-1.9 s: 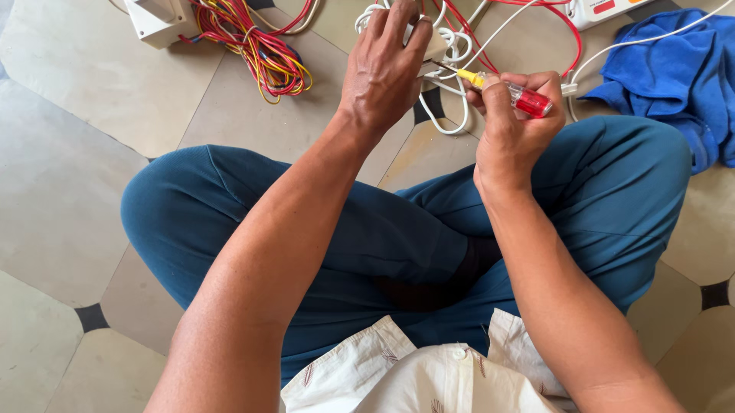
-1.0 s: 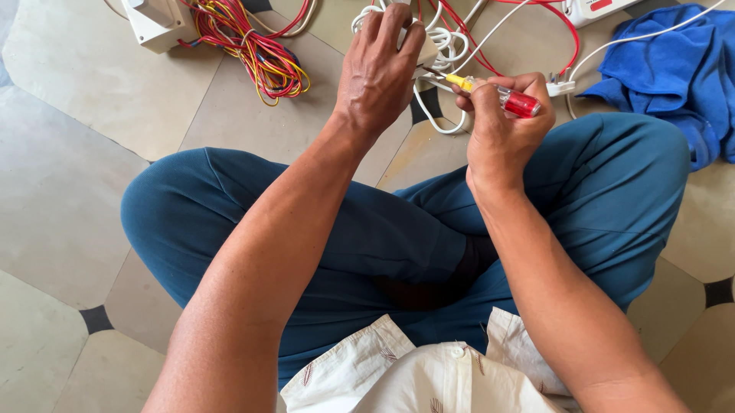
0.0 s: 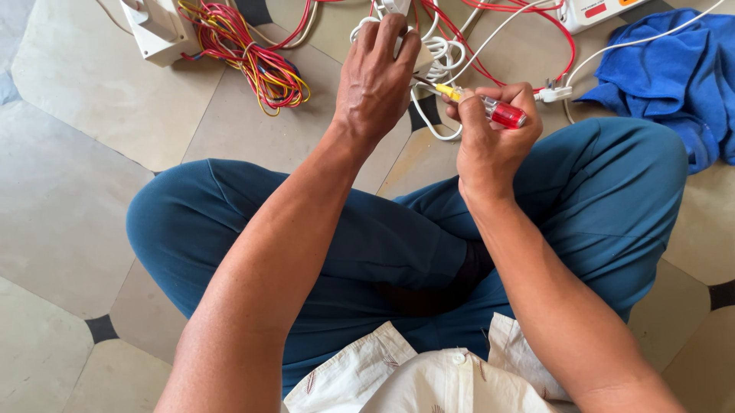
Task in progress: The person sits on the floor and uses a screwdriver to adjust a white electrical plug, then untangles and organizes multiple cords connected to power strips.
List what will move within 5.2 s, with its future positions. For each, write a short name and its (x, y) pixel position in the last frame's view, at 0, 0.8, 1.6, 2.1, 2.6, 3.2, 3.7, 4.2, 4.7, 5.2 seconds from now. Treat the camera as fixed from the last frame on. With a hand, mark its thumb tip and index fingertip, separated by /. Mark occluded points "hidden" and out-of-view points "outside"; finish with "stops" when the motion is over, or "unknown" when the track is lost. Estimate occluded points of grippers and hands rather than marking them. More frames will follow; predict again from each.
red and yellow tester screwdriver: (471, 100) (479, 88) (468, 63) (475, 32) (467, 40) (463, 40) (456, 50) (439, 56) (433, 61) (464, 50)
white USB charger plug: (416, 55) (412, 42) (398, 18) outside outside outside outside outside outside (395, 1)
left hand: (401, 64)/(413, 34) (394, 66)/(412, 21) (397, 38)/outside (383, 25)/outside (381, 32)/outside (387, 23)/outside (387, 24)/outside (385, 25)/outside (389, 30)/outside (404, 22)/outside
right hand: (466, 88)/(481, 95) (476, 79)/(491, 81) (465, 58)/(479, 56) (478, 33)/(488, 31) (468, 38)/(475, 41) (461, 44)/(468, 40) (451, 55)/(462, 52) (438, 63)/(445, 58) (439, 65)/(429, 59) (466, 54)/(462, 39)

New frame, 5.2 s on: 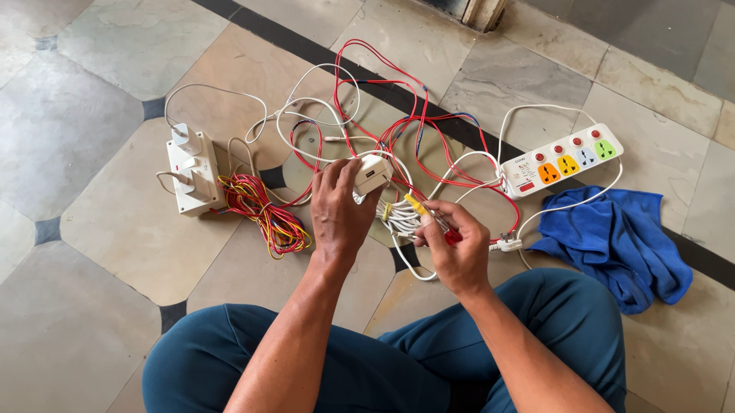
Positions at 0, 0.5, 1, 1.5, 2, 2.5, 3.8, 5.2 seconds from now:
left hand: (378, 188)/(358, 160) (379, 192)/(362, 163) (377, 194)/(366, 163) (373, 194)/(366, 162) (374, 196)/(369, 163) (372, 198)/(371, 166) (381, 192)/(368, 162) (381, 197)/(374, 166)
right hand: (426, 217)/(423, 204) (417, 220)/(422, 207) (416, 216)/(413, 215) (416, 217)/(409, 222) (411, 221)/(410, 218) (412, 223)/(415, 213) (422, 213)/(418, 218) (418, 220)/(418, 223)

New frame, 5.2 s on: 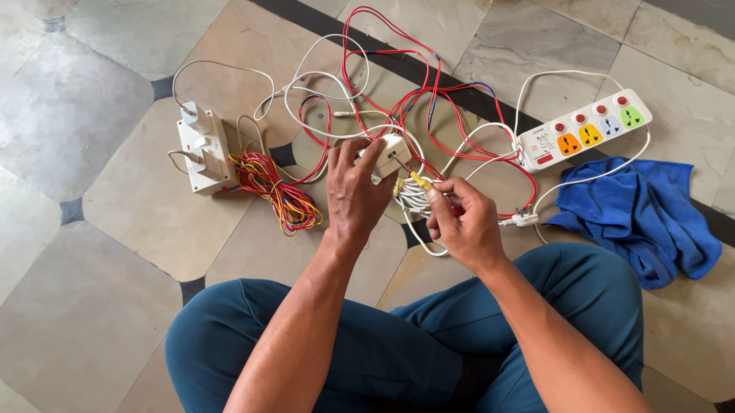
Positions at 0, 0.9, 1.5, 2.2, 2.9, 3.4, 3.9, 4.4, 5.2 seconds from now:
red and yellow tester screwdriver: (430, 188) (437, 186) (464, 159) (457, 164) (391, 253) (371, 259) stops
white USB charger plug: (389, 156) (391, 159) (388, 154) (387, 152) (362, 150) (362, 148) (350, 147) (352, 151) (358, 153)
thin white USB cable: (612, 79) (612, 79) (612, 79) (612, 79) (612, 79) (612, 79) (612, 79) (612, 78) (634, 81)
left hand: (391, 173)/(383, 140) (392, 180)/(389, 147) (396, 167)/(382, 136) (400, 164)/(381, 136) (369, 140)/(355, 157) (367, 139)/(353, 154) (365, 140)/(347, 155) (361, 142)/(342, 156) (369, 145)/(350, 158)
right hand: (429, 195)/(430, 198) (440, 194)/(433, 183) (479, 166)/(477, 160) (472, 174)/(471, 158) (382, 241)/(397, 228) (532, 200)/(545, 182) (555, 204)/(549, 197) (537, 217)/(533, 212) (558, 203)/(557, 211)

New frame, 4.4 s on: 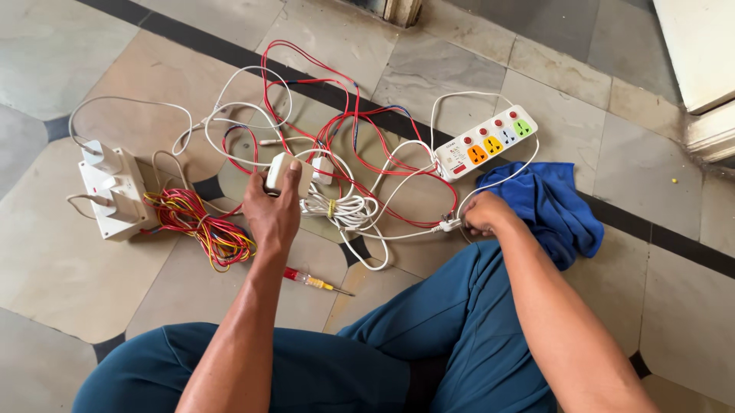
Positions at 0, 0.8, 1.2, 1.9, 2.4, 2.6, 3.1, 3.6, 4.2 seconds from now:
white USB charger plug: (287, 174) (294, 177) (298, 175) (298, 173) (300, 174) (277, 170) (269, 181) (306, 179) (323, 189)
thin white USB cable: (505, 99) (522, 101) (533, 96) (407, 76) (370, 82) (401, 108) (394, 108) (376, 92) (371, 89)
blue cloth: (547, 206) (547, 206) (561, 199) (541, 202) stops
left hand: (295, 166)/(278, 180) (303, 168)/(286, 182) (307, 166)/(288, 177) (290, 160)/(306, 168) (282, 162)/(304, 160) (257, 156)/(279, 155) (282, 176)/(261, 186) (319, 185)/(293, 171) (339, 197)/(321, 175)
right hand: (466, 222)/(463, 218) (482, 208)/(482, 215) (559, 176)/(566, 174) (433, 120)/(436, 118) (358, 222)/(361, 216) (369, 229)/(368, 221) (394, 200)/(395, 199) (410, 182)/(415, 173) (476, 154)/(518, 139)

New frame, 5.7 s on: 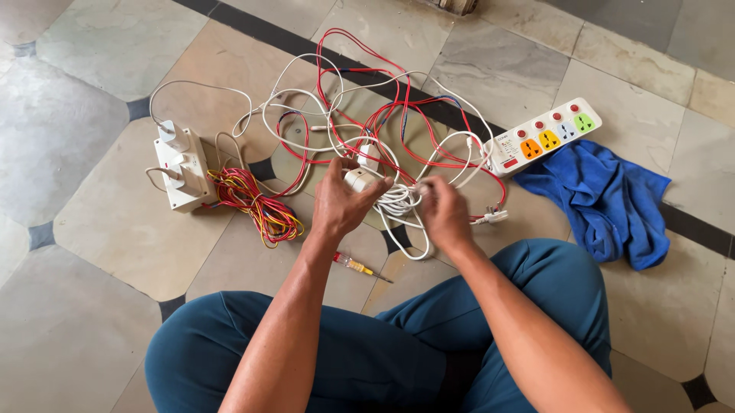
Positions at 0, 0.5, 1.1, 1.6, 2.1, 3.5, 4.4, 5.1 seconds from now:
white USB charger plug: (363, 180) (359, 179) (373, 187) (374, 192) (374, 187) (379, 199) (380, 202) (385, 196)
left hand: (388, 184)/(354, 168) (383, 170)/(359, 177) (389, 200)/(365, 174) (391, 214)/(377, 170) (384, 216)/(383, 166) (375, 216)/(387, 178) (391, 230)/(387, 185) (386, 213)/(391, 172)
right hand: (424, 187)/(423, 183) (509, 157)/(518, 159) (410, 198)/(412, 188) (478, 165)/(481, 157) (410, 204)/(403, 193) (412, 211)/(403, 200) (414, 204)/(407, 198) (415, 193)/(418, 199)

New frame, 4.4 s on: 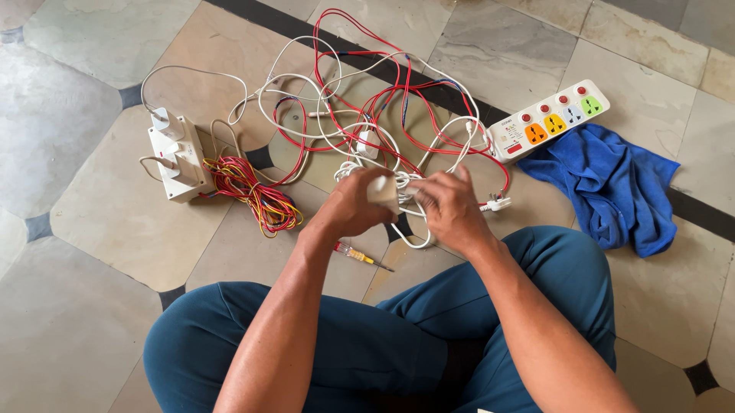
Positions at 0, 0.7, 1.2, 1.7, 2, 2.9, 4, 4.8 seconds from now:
white USB charger plug: (382, 192) (387, 186) (391, 191) (297, 125) (181, 148) (356, 176) (379, 185) (354, 143)
thin white USB cable: (419, 60) (421, 61) (425, 60) (447, 127) (541, 102) (597, 126) (595, 159) (497, 141)
left hand: (393, 220)/(390, 174) (389, 203)/(394, 162) (388, 205)/(399, 170) (316, 136)/(303, 110) (140, 122)/(165, 119) (349, 135)/(380, 149) (382, 177)/(388, 168) (356, 139)/(351, 132)
right hand: (417, 194)/(410, 187) (418, 183)/(421, 189) (417, 187)/(416, 193) (464, 173)/(487, 172) (632, 97)/(632, 106) (400, 166)/(393, 151) (395, 151)/(380, 139) (394, 212)/(386, 200)

